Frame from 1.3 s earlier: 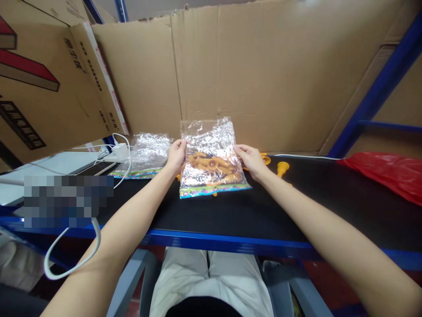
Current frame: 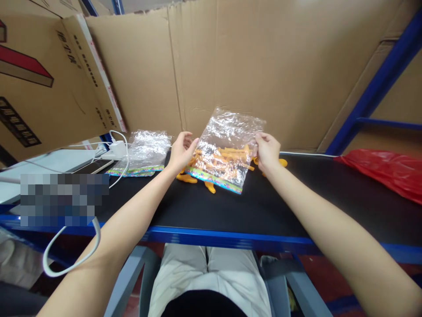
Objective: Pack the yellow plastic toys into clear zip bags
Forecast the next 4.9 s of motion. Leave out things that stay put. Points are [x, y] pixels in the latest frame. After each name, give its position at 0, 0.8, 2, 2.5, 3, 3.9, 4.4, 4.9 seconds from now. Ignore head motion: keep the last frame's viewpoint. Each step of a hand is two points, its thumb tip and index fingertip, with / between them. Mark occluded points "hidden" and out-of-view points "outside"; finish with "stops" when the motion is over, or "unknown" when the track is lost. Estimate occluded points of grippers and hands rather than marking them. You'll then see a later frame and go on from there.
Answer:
clear zip bag with colorful edge: [228, 150] [226, 130] [148, 151] [145, 151] stops
yellow plastic toy hammer: [281, 164] [281, 164] [281, 164] [281, 164] [281, 164] [281, 164] [281, 164] [274, 171]
left hand: [200, 141]/[195, 136] [208, 153]/[224, 142] [156, 170]/[152, 167] [158, 171]/[149, 161] [166, 169]/[165, 164] [209, 154]/[209, 147] [220, 179]/[220, 153] [227, 187]/[234, 170]
right hand: [256, 134]/[256, 135] [265, 130]/[265, 128] [248, 138]/[248, 136] [248, 139]/[247, 137] [247, 141]/[245, 138] [233, 155]/[232, 155] [253, 151]/[250, 149] [279, 166]/[272, 165]

